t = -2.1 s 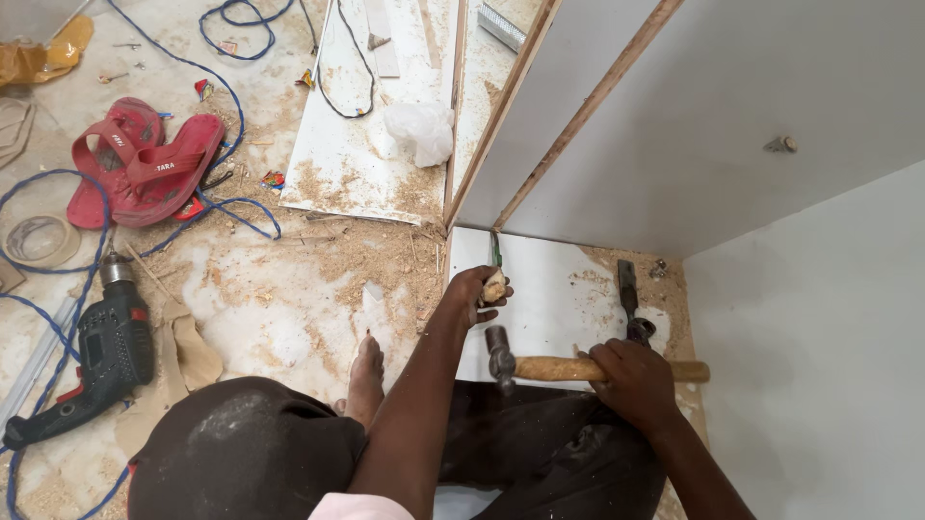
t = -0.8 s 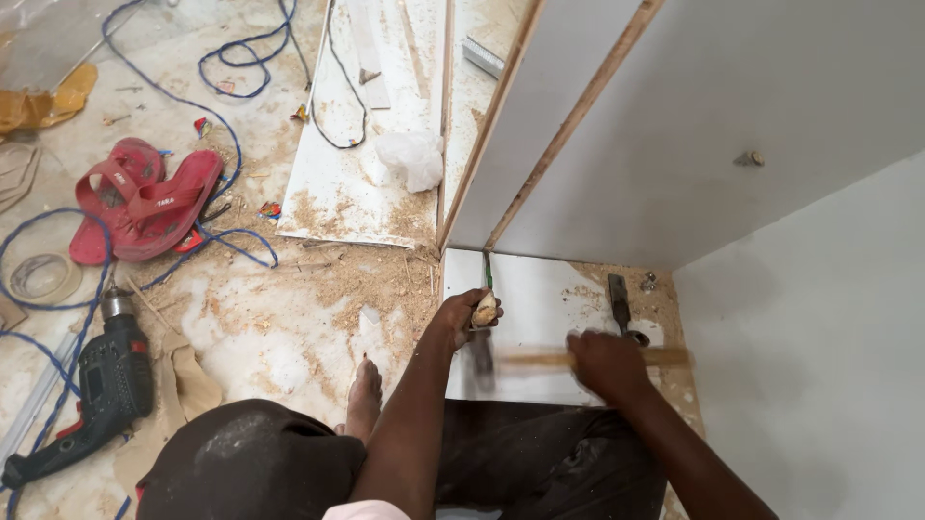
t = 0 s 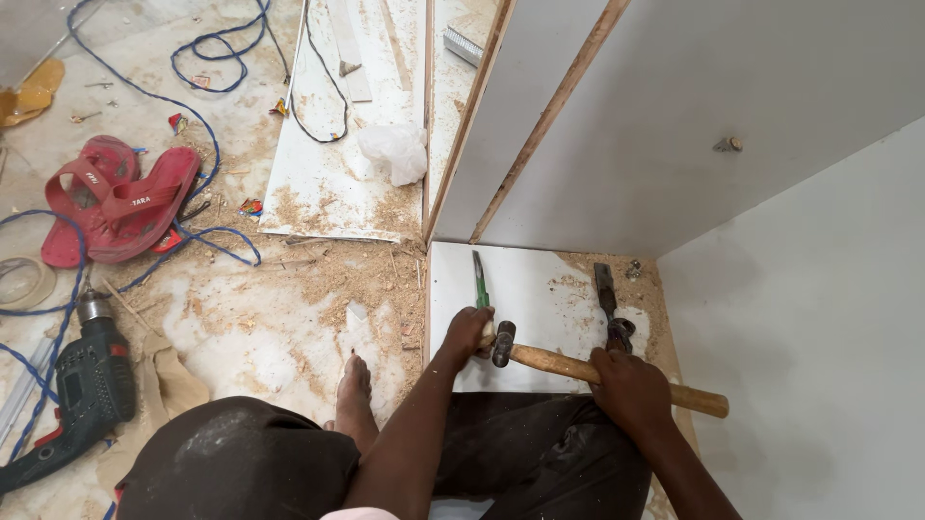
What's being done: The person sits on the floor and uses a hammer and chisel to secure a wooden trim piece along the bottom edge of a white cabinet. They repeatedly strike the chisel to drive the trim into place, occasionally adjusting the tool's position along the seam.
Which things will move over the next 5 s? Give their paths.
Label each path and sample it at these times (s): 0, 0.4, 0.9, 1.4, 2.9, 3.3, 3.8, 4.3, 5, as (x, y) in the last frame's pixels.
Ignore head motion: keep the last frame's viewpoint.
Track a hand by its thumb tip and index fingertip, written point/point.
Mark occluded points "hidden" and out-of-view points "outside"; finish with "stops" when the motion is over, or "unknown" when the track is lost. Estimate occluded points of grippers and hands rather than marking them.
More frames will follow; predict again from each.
wooden-handled ball-peen hammer: (582, 371) (579, 377) (581, 376) (578, 378) (562, 321) (497, 321) stops
green chisel with wooden handle: (481, 300) (483, 284) (488, 299) (477, 286) (489, 314) (510, 280) (512, 257) (508, 252) (479, 290)
left hand: (491, 307)/(491, 322) (490, 280)/(496, 288) (489, 316)/(487, 311) (480, 289)/(484, 287) (488, 314)/(489, 321) (516, 284)/(519, 289) (520, 261)/(526, 266) (523, 257)/(529, 258) (483, 283)/(486, 292)
right hand: (592, 378)/(599, 365) (591, 385)/(595, 370) (593, 386)/(600, 373) (588, 385)/(598, 374) (548, 317)/(545, 323) (520, 314)/(531, 288) (541, 276)/(526, 257) (542, 271)/(528, 258) (488, 337)/(524, 318)

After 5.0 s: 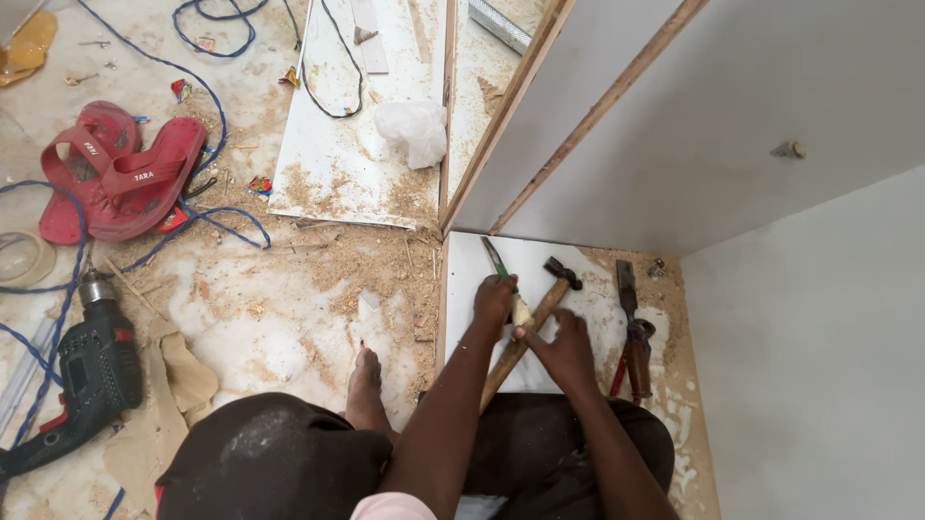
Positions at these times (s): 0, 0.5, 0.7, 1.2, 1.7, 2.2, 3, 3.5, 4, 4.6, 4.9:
wooden-handled ball-peen hammer: (530, 328) (534, 328) (543, 331) (613, 324) (623, 293) (621, 314) (581, 401) (594, 363) (596, 384) (606, 374) (615, 357)
green chisel with wooden handle: (507, 285) (495, 289) (499, 283) (483, 280) (489, 283) (493, 287) (490, 287) (491, 290) (485, 287) (493, 277) (480, 256)
left hand: (513, 278)/(514, 287) (500, 284)/(505, 289) (499, 280)/(506, 283) (484, 273)/(489, 280) (490, 274)/(496, 281) (495, 274)/(498, 286) (493, 273)/(495, 283) (494, 281)/(496, 292) (486, 277)/(486, 284) (494, 263)/(497, 275) (487, 240)/(488, 247)
right hand: (519, 335)/(556, 316) (507, 345)/(536, 334) (523, 342)/(522, 344) (590, 334)/(598, 332) (607, 335)/(624, 306) (612, 344)/(628, 329) (580, 368)/(591, 364) (605, 354)/(609, 346) (609, 366)/(612, 360) (616, 362)/(621, 357) (619, 346)/(626, 339)

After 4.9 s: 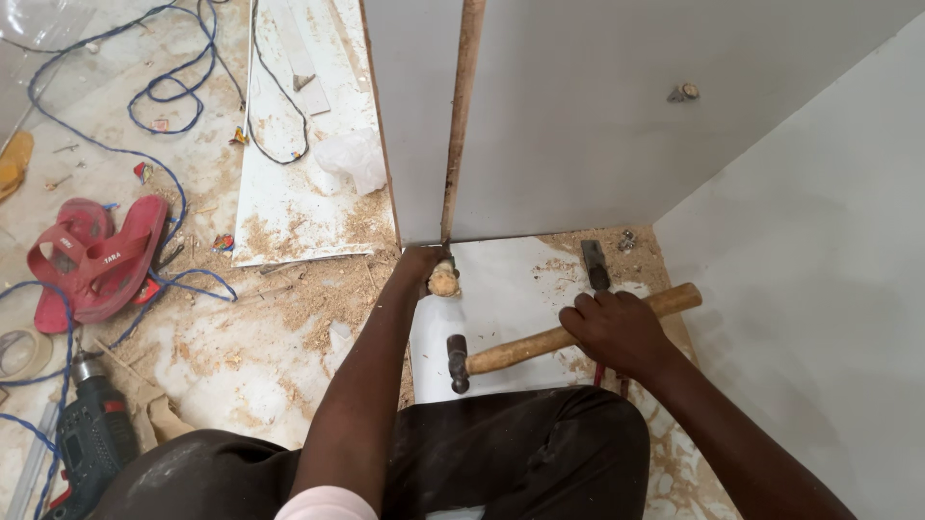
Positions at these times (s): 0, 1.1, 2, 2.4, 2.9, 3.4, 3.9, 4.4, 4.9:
wooden-handled ball-peen hammer: (549, 341) (535, 332) (565, 315) (607, 363) (569, 332) stops
green chisel with wooden handle: (445, 270) (452, 271) (457, 281) (448, 270) (458, 288) (448, 277) (410, 234) (421, 238) (432, 226)
left hand: (447, 253)/(451, 260) (450, 251)/(455, 258) (459, 267)/(453, 283) (443, 251)/(450, 256) (457, 276)/(468, 284) (441, 261)/(444, 246) (413, 246)/(415, 219) (440, 243)/(428, 229) (450, 235)/(440, 218)
right hand: (573, 329)/(577, 321) (563, 308)/(574, 308) (595, 320)/(596, 307) (634, 384)/(624, 343) (575, 348)/(588, 337) (569, 347)/(584, 336) stops

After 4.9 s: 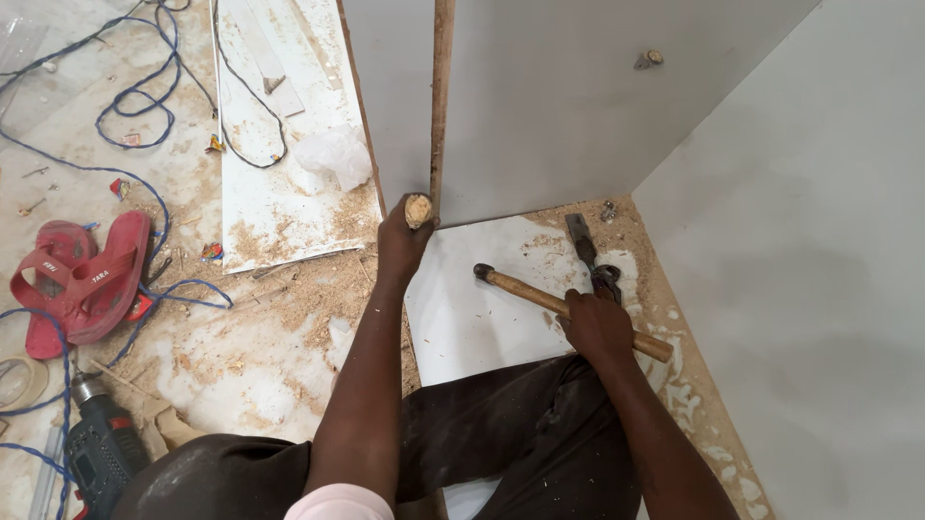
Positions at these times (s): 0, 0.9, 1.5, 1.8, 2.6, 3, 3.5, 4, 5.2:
wooden-handled ball-peen hammer: (556, 305) (522, 263) (524, 262) (517, 255) (526, 262) (517, 267) (509, 275) (506, 278) (506, 243)
green chisel with wooden handle: (421, 212) (436, 224) (427, 208) (430, 193) (425, 231) (423, 242) (423, 247) (430, 233) (437, 208)
left hand: (438, 219)/(428, 203) (447, 228)/(442, 201) (437, 199)/(417, 180) (448, 199)/(442, 188) (434, 229)/(435, 221) (434, 246)/(426, 242) (427, 239)/(438, 228) (425, 237)/(442, 227) (439, 218)/(434, 210)
right hand: (560, 321)/(572, 307) (525, 286)/(543, 281) (525, 287)/(543, 281) (522, 287)/(541, 282) (537, 291)/(551, 276) (537, 294)/(551, 281) (531, 297)/(541, 285) (527, 301)/(539, 288) (518, 280)/(531, 268)

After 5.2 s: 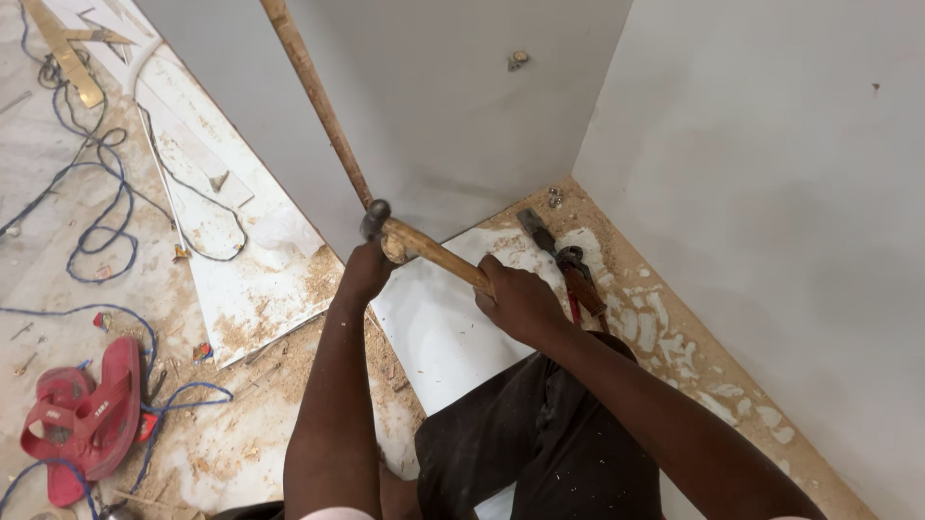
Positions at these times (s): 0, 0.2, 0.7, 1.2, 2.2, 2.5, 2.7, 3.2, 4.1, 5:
wooden-handled ball-peen hammer: (457, 266) (459, 273) (459, 282) (453, 279) (499, 275) (486, 278) (477, 282) (469, 295) (479, 326) (455, 287)
green chisel with wooden handle: (395, 248) (395, 254) (396, 258) (387, 262) (378, 238) (376, 245) (380, 251) (385, 280) (395, 300) (387, 259)
left hand: (399, 257)/(393, 251) (400, 256)/(395, 252) (401, 241)/(400, 259) (410, 258)/(395, 238) (400, 239)/(382, 228) (401, 246)/(381, 238) (405, 256)/(386, 245) (401, 269)/(388, 249) (406, 301)/(403, 289) (401, 275)/(392, 270)
right hand: (478, 297)/(488, 281) (480, 302)/(488, 285) (478, 312)/(484, 298) (466, 317)/(482, 304) (495, 307)/(507, 306) (487, 311)/(495, 305) (483, 313)/(493, 308) (495, 327)/(498, 306) (501, 335)/(504, 317) (484, 306)/(484, 287)

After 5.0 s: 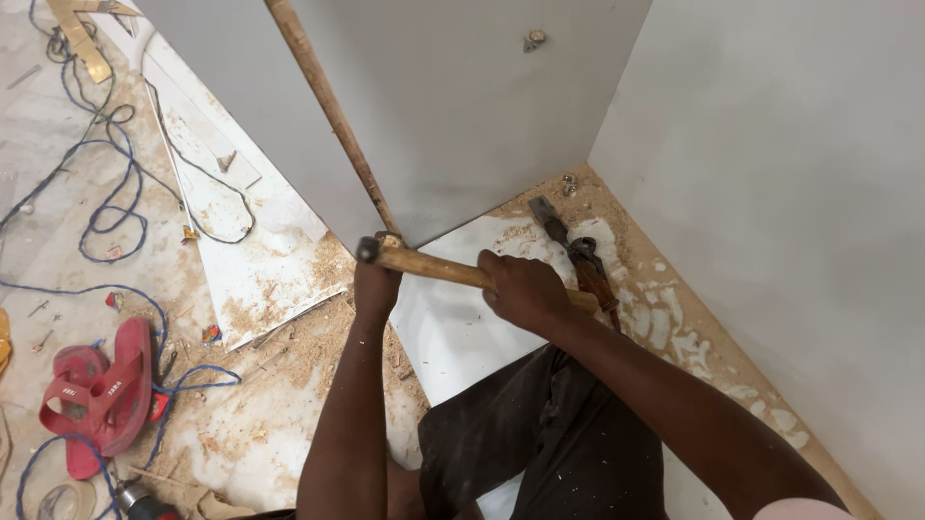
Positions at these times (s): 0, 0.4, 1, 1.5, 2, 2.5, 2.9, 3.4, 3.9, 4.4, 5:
wooden-handled ball-peen hammer: (460, 273) (481, 262) (488, 267) (480, 275) (467, 285) (463, 269) (495, 261) (486, 264) (492, 270) (497, 272) (522, 270)
green chisel with wooden handle: (390, 244) (371, 242) (374, 249) (387, 265) (392, 252) (387, 243) (407, 230) (392, 239) (405, 265) (408, 264) (432, 274)
left hand: (404, 260)/(396, 255) (394, 249)/(390, 239) (404, 249)/(383, 240) (413, 262)/(401, 254) (402, 250)/(405, 240) (415, 248)/(404, 231) (430, 250)/(422, 227) (417, 238)/(406, 236) (421, 256)/(411, 250) (409, 262)/(409, 255) (452, 300)/(449, 270)
right hand: (489, 293)/(489, 273) (507, 292)/(505, 270) (519, 299)/(518, 278) (510, 300)/(510, 280) (492, 304)/(492, 283) (494, 300)/(494, 279) (515, 300)/(521, 291) (511, 298)/(516, 279) (517, 287)/(514, 269) (526, 292)/(523, 275) (543, 294)/(538, 266)

